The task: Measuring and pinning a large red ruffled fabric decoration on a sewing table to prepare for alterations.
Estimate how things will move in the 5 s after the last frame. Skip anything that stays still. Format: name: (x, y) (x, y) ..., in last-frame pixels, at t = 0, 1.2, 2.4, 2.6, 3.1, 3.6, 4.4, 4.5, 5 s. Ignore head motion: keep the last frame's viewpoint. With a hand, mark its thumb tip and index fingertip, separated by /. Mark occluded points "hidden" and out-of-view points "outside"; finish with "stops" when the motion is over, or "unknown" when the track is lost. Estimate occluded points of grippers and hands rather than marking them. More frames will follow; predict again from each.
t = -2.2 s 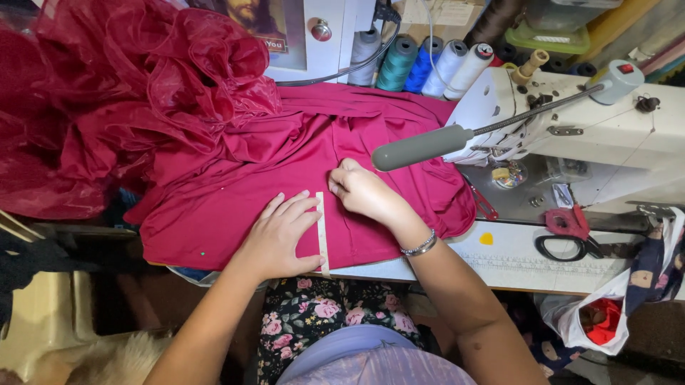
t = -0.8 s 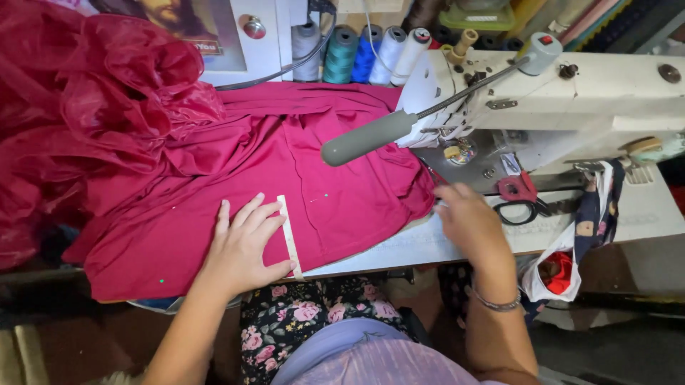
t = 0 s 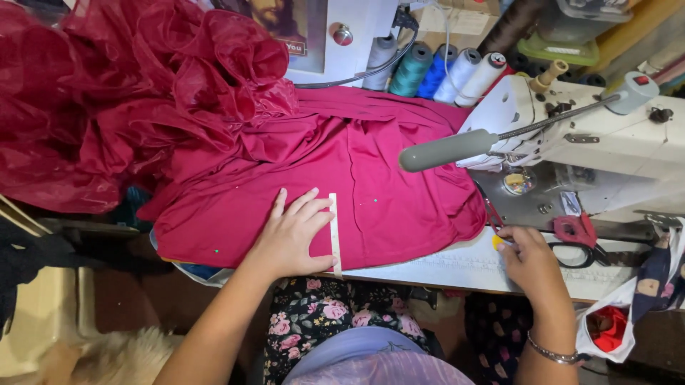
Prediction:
yellow tailor's chalk: (498, 242) (342, 190) (344, 184) (344, 183) (325, 190) (338, 187) (358, 182) (361, 182) (381, 181)
right hand: (503, 247)/(500, 234) (341, 193)/(342, 187) (347, 193)/(343, 200) (343, 183)/(345, 180) (326, 193)/(330, 190) (345, 195)/(343, 201) (348, 191)/(348, 193) (363, 182)/(365, 181) (378, 205)/(383, 203)

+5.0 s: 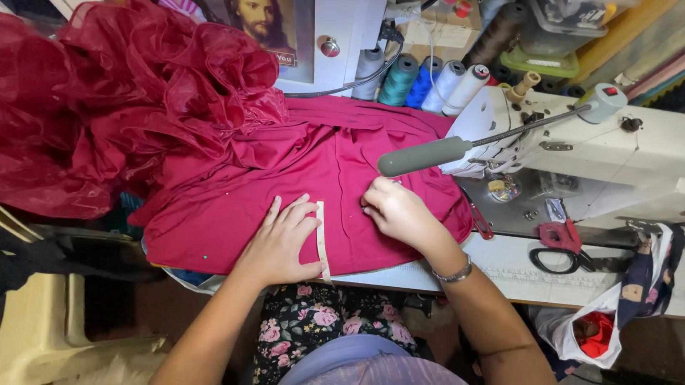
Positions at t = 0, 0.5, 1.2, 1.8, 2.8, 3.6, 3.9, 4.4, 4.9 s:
red ruffled fabric garment: (234, 160) (234, 160) (234, 160) (234, 160) (234, 160) (234, 160) (234, 160) (234, 160) (220, 166)
white measuring tape: (321, 242) (319, 242) (319, 241) (318, 241) (319, 241) (318, 242) (319, 243) (318, 243) (243, 250)
yellow tailor's chalk: (368, 188) (389, 187) stops
green-headed sewing pin: hidden hidden (331, 199) (329, 200) (328, 200) (325, 204) (322, 204) (321, 201) (257, 201)
left hand: (320, 269)/(317, 228) (321, 268)/(315, 232) (320, 269)/(314, 232) (320, 268)/(313, 233) (321, 267)/(315, 232) (321, 266)/(317, 230) (322, 267)/(318, 230) (320, 266)/(316, 231) (241, 256)/(248, 231)
right hand: (367, 212)/(371, 209) (336, 199)/(347, 198) (328, 200)/(341, 200) (329, 202)/(337, 200) (327, 199)/(337, 199) (323, 201)/(330, 203) (320, 202)/(326, 203) (321, 201)/(324, 200) (360, 228)/(356, 211)

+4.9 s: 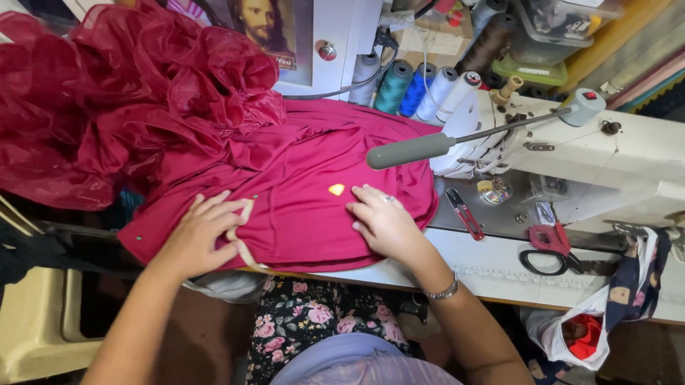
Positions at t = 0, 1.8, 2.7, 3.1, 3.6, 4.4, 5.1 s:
red ruffled fabric garment: (219, 163) (215, 170) (218, 156) (213, 138) (209, 135) (219, 149) (221, 153)
white measuring tape: (239, 242) (257, 340) (315, 319) stops
left hand: (237, 251)/(245, 226) (100, 341)/(65, 330) (242, 189)/(237, 172) (244, 157)/(234, 159) (239, 156)/(228, 156) (252, 251)/(258, 224) (261, 264)/(266, 252)
right hand: (354, 226)/(351, 209) (402, 348)/(394, 336) (321, 129)/(325, 116) (342, 119)/(343, 81) (330, 160)/(321, 118) (374, 234)/(372, 232) (373, 248)/(370, 244)

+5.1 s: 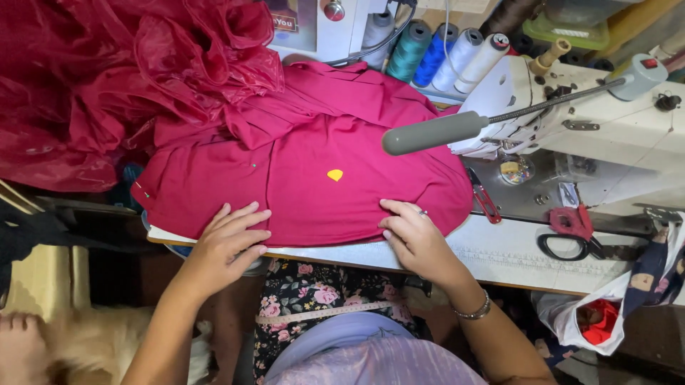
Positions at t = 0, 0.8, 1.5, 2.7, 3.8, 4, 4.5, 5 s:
left hand: (266, 249)/(270, 237) (270, 250)/(274, 244) (285, 255)/(293, 248) (337, 254)/(338, 255) (347, 249)/(348, 251) (348, 247)/(348, 249) (349, 248)/(350, 250) (358, 260)/(362, 247)
right hand: (383, 233)/(380, 228) (371, 239)/(368, 234) (387, 238)/(377, 240) (401, 226)/(400, 225) (397, 242)/(388, 241) (400, 237)/(390, 237) (400, 241)/(388, 236) (399, 247)/(391, 244)

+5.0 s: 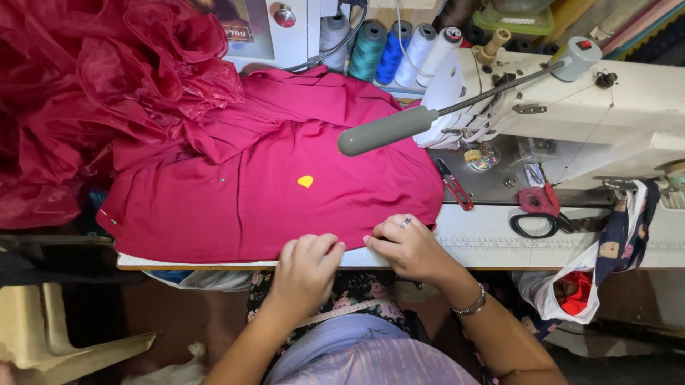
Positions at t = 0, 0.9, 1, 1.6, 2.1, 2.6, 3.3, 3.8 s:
red ruffled fabric garment: (188, 143) (185, 140) (184, 141) (173, 143) (177, 144) (179, 149) (177, 150) (177, 142)
left hand: (338, 261)/(340, 248) (352, 298)/(355, 252) (351, 297)/(354, 251) (257, 209)/(246, 176) (248, 213)/(243, 179) (235, 208)/(234, 181) (249, 219)/(240, 180) (255, 202)/(251, 172)
right hand: (376, 244)/(369, 242) (302, 164)/(293, 144) (304, 157)/(298, 141) (318, 269)/(291, 233) (312, 267)/(286, 241) (261, 264)/(258, 249) (248, 262)/(259, 260) (304, 198)/(297, 173)

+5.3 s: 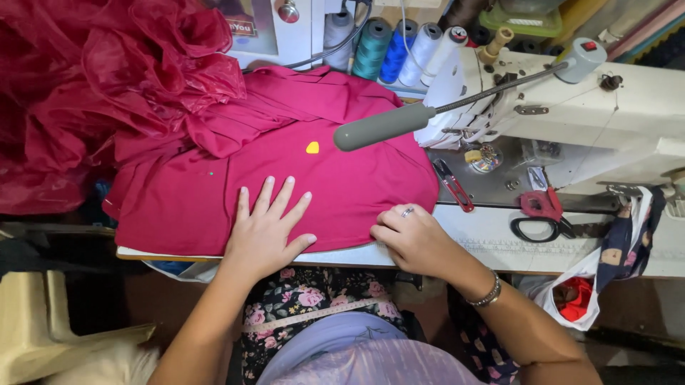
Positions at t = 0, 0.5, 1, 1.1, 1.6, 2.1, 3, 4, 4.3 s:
left hand: (313, 239)/(309, 197) (315, 241)/(308, 198) (315, 242)/(308, 198) (316, 241)/(309, 197) (315, 245)/(310, 199) (315, 248)/(310, 199) (312, 243)/(310, 199) (337, 296)/(339, 248) (336, 297)/(339, 249)
right hand: (387, 238)/(376, 234) (418, 232)/(409, 227) (419, 221)/(411, 217) (419, 217)/(410, 215) (423, 232)/(418, 235) (421, 229)/(417, 230) (354, 246)/(347, 242) (328, 235)/(314, 208) (334, 228)/(320, 195)

